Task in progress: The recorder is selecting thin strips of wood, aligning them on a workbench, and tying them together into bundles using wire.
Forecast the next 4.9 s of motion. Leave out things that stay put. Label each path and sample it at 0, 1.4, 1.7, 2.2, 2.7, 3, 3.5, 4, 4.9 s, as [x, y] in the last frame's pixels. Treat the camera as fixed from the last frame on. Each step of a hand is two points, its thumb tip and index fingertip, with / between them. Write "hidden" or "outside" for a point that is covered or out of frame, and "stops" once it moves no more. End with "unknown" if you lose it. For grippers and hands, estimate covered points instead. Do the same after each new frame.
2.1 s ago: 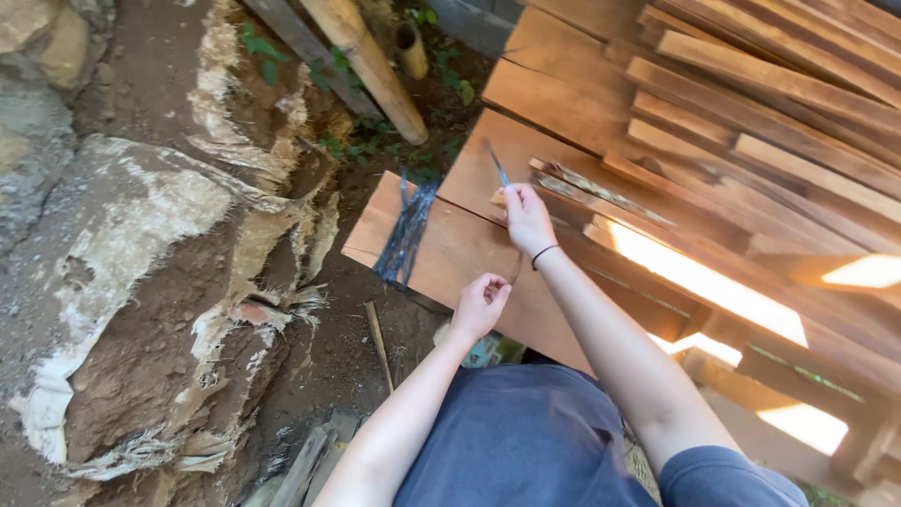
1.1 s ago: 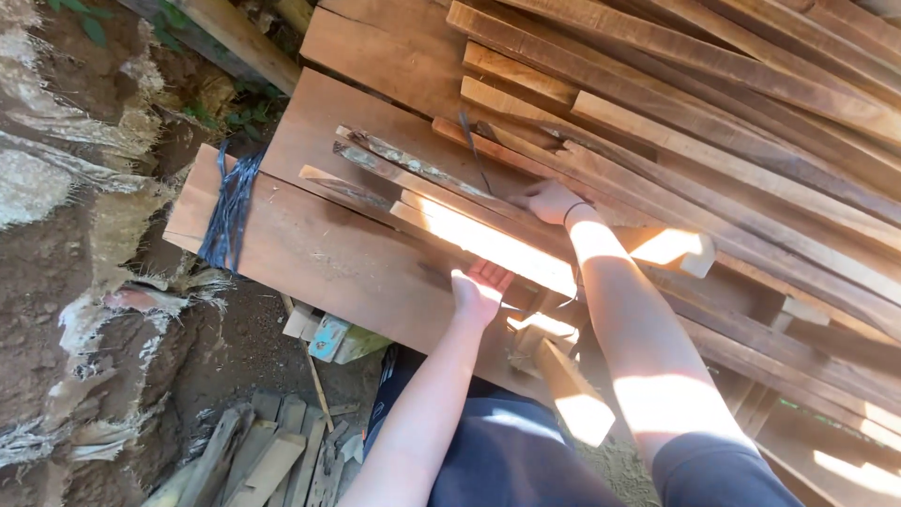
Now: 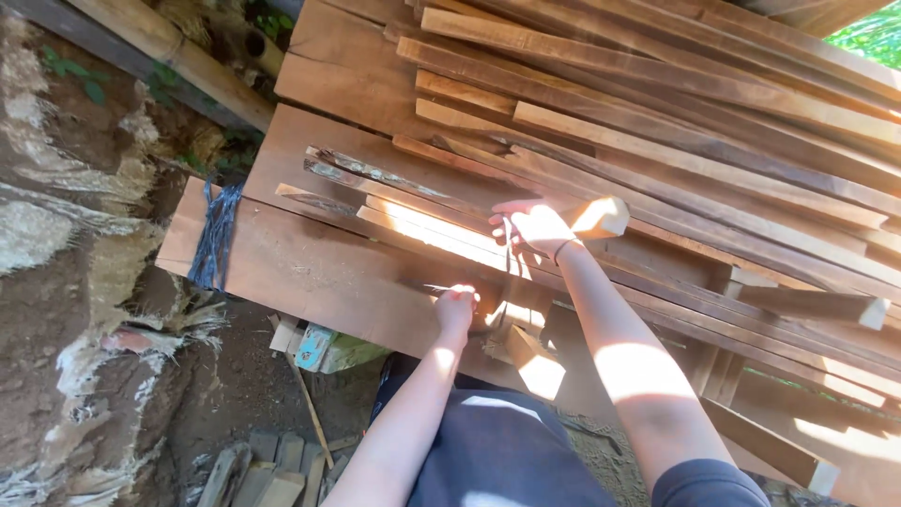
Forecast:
black tie strip: [508, 268] [490, 237] [498, 216] [498, 217] [498, 232] [499, 232] [509, 252] [514, 204] [496, 251]
left hand: [474, 289]/[477, 294] [489, 236]/[484, 222] [501, 202]/[487, 194] [499, 208]/[498, 206] [511, 206]/[503, 211] [510, 202]/[502, 211] [513, 273]/[499, 293] [506, 213]/[495, 220] [503, 232]/[497, 250]
right hand: [499, 217]/[489, 219] [492, 210]/[493, 224] [501, 195]/[501, 206] [509, 188]/[507, 197] [522, 218]/[513, 218] [519, 203]/[514, 214] [510, 209]/[510, 218] [515, 175]/[504, 189] [510, 176]/[507, 194]

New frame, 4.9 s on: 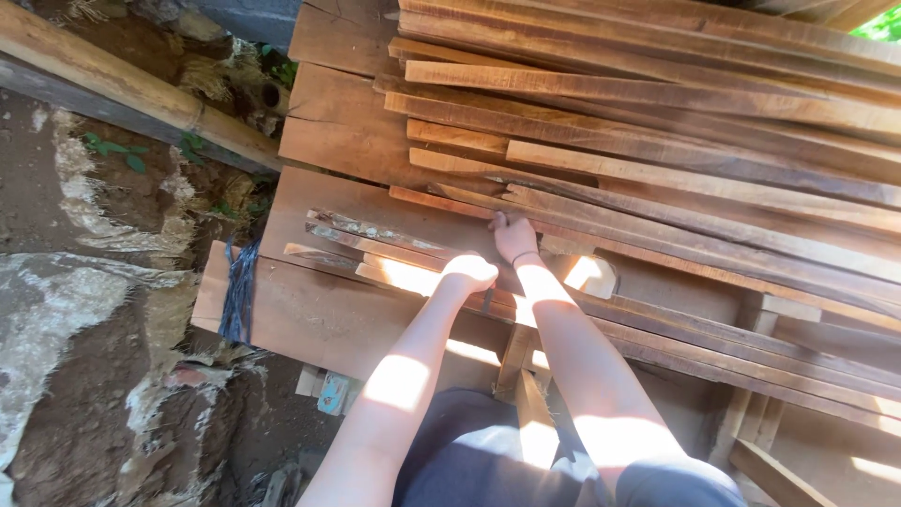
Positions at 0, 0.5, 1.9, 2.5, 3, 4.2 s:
black tie strip: [489, 293] [492, 273] [492, 256] [492, 256] [492, 254] [500, 282]
left hand: [492, 275]/[489, 293] [489, 281]/[488, 293] [473, 254]/[478, 251] [487, 245]/[484, 246] [488, 242]/[489, 249] [469, 221]/[457, 215]
right hand: [494, 216]/[495, 230] [492, 234]/[485, 243] [490, 246]/[490, 251] [494, 252]/[485, 239] [497, 257]/[500, 249] [499, 255]/[507, 254]

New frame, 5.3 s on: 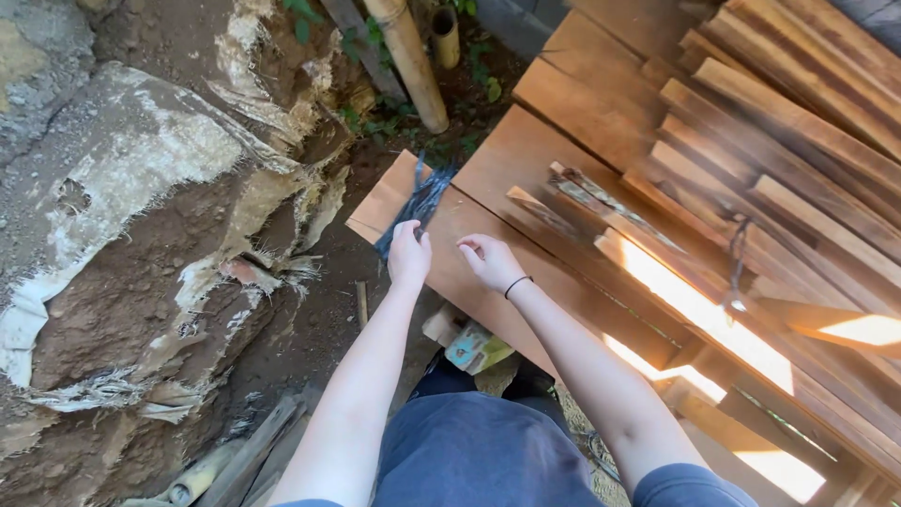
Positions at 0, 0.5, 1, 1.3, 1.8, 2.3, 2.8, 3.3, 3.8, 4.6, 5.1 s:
black tie strip: hidden hidden [483, 243] [521, 259] [724, 395] outside outside [766, 503] [895, 425] outside outside
left hand: [425, 237]/[419, 226] [416, 225]/[417, 223] [489, 301]/[488, 296] [494, 251]/[498, 252] [678, 300]/[681, 298] outside outside/[896, 443] [871, 415]/[830, 401] outside outside outside
right hand: [462, 251]/[459, 246] [459, 244]/[456, 241] [480, 222]/[478, 224] [521, 236]/[510, 239] [736, 373]/[715, 396] outside [740, 481]/[727, 478] [802, 457]/[782, 454] [817, 467]/[803, 470] [888, 428]/[889, 418] outside

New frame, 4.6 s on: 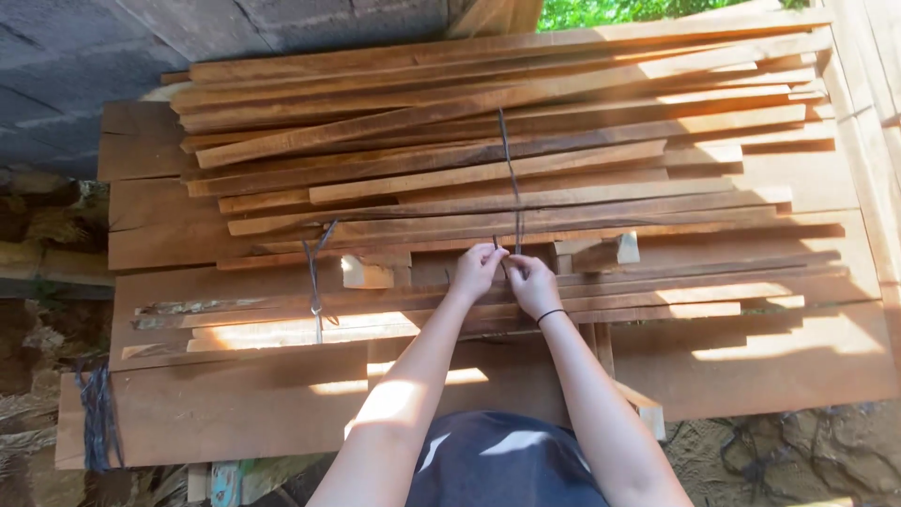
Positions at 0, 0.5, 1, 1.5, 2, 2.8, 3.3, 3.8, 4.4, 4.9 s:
black tie strip: [515, 232] [515, 246] [511, 248] [511, 257] [511, 258] [516, 262] [518, 272] [520, 272] [514, 282] [506, 290]
left hand: [505, 250]/[503, 251] [496, 230]/[504, 236] [511, 233]/[508, 254] [512, 260]/[518, 261] [513, 266]/[512, 264] [519, 261]/[517, 259] [518, 252]/[517, 251] [520, 252]/[518, 252] [510, 249]/[510, 250] [490, 249]/[491, 251]
right hand: [510, 270]/[509, 261] [515, 273]/[507, 259] [509, 266]/[502, 267] [523, 260]/[516, 262] [518, 272]/[519, 254] [525, 271]/[520, 268] [519, 284]/[513, 282] [525, 278]/[524, 266] [538, 269]/[523, 290] [521, 296]/[518, 317]

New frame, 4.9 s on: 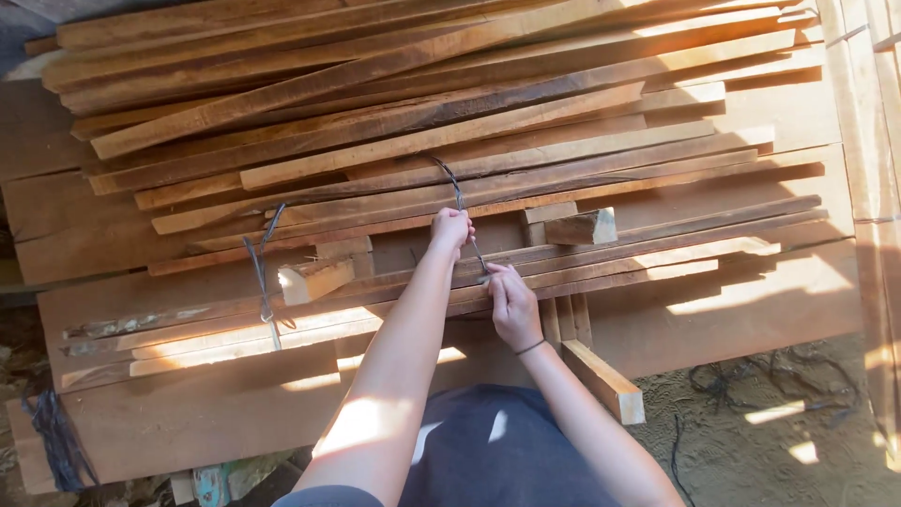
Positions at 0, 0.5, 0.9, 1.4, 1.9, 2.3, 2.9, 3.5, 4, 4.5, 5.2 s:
bundle of thin wood strips: [476, 286] [476, 286] [476, 286] [476, 286] [476, 286] [476, 286] [476, 286] [476, 286] [471, 287] [470, 301] [460, 345]
black tie strip: [268, 313] [268, 313] [268, 313] [268, 313] [268, 313] [268, 313] [268, 313] [268, 313] [268, 318] [250, 364] [246, 427]
black tie strip: [479, 261] [481, 246] [483, 242] [486, 250] [487, 248] [492, 246] [485, 250] [481, 258] [489, 269] [485, 310] [484, 346]
left hand: [460, 211]/[462, 213] [457, 203]/[458, 207] [475, 245]/[485, 245] [476, 246]/[479, 244] [479, 244]/[481, 243] [487, 244]/[488, 244] [482, 226]/[479, 239] [460, 214]/[459, 224] [417, 251]/[404, 267] [411, 284]/[406, 285] [419, 331]/[416, 321]
right hand: [492, 277]/[490, 297] [483, 227]/[485, 239] [482, 239]/[481, 241] [488, 235]/[484, 245] [491, 247]/[482, 234] [498, 254]/[494, 248] [488, 245]/[481, 238] [496, 280]/[491, 278] [452, 235]/[488, 249] [468, 272]/[486, 277] [473, 292]/[476, 283]

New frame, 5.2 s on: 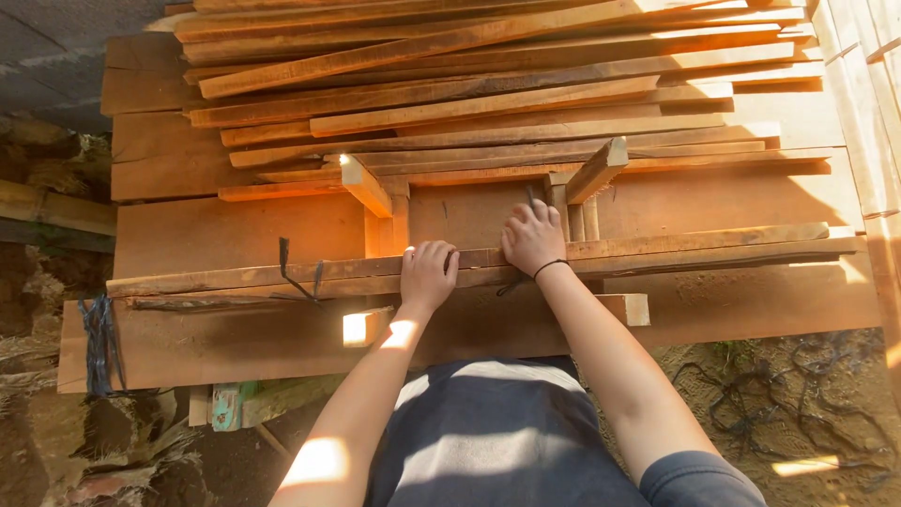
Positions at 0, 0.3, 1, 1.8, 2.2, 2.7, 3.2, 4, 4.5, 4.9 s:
bundle of thin wood strips: [493, 268] [490, 255] [479, 235] [485, 227] [495, 223] [495, 229] [492, 260] [479, 258] [478, 254] [476, 236]
black tie strip: [303, 284] [310, 267] [306, 269] [332, 243] [333, 238] [331, 244] [320, 262] [313, 258] [312, 247] [306, 221]
black tie strip: [512, 282] [516, 265] hidden hidden [520, 234] [519, 238] [518, 245] [516, 257] [516, 256] [484, 213]
left hand: [456, 256]/[454, 250] [439, 285]/[458, 306] [416, 223]/[437, 247] [431, 214]/[440, 241] [428, 201]/[443, 237] [427, 216]/[444, 246] [418, 249]/[430, 278] [423, 249]/[439, 275] [415, 233]/[444, 258] [402, 219]/[433, 240]
right hand: [507, 233]/[510, 227] [470, 232]/[498, 244] [485, 272]/[495, 215] [482, 229]/[492, 199] [485, 183]/[503, 199] [484, 192]/[513, 209] [493, 246]/[508, 239] [466, 232]/[498, 243] [467, 228]/[501, 239] [490, 267]/[496, 204]

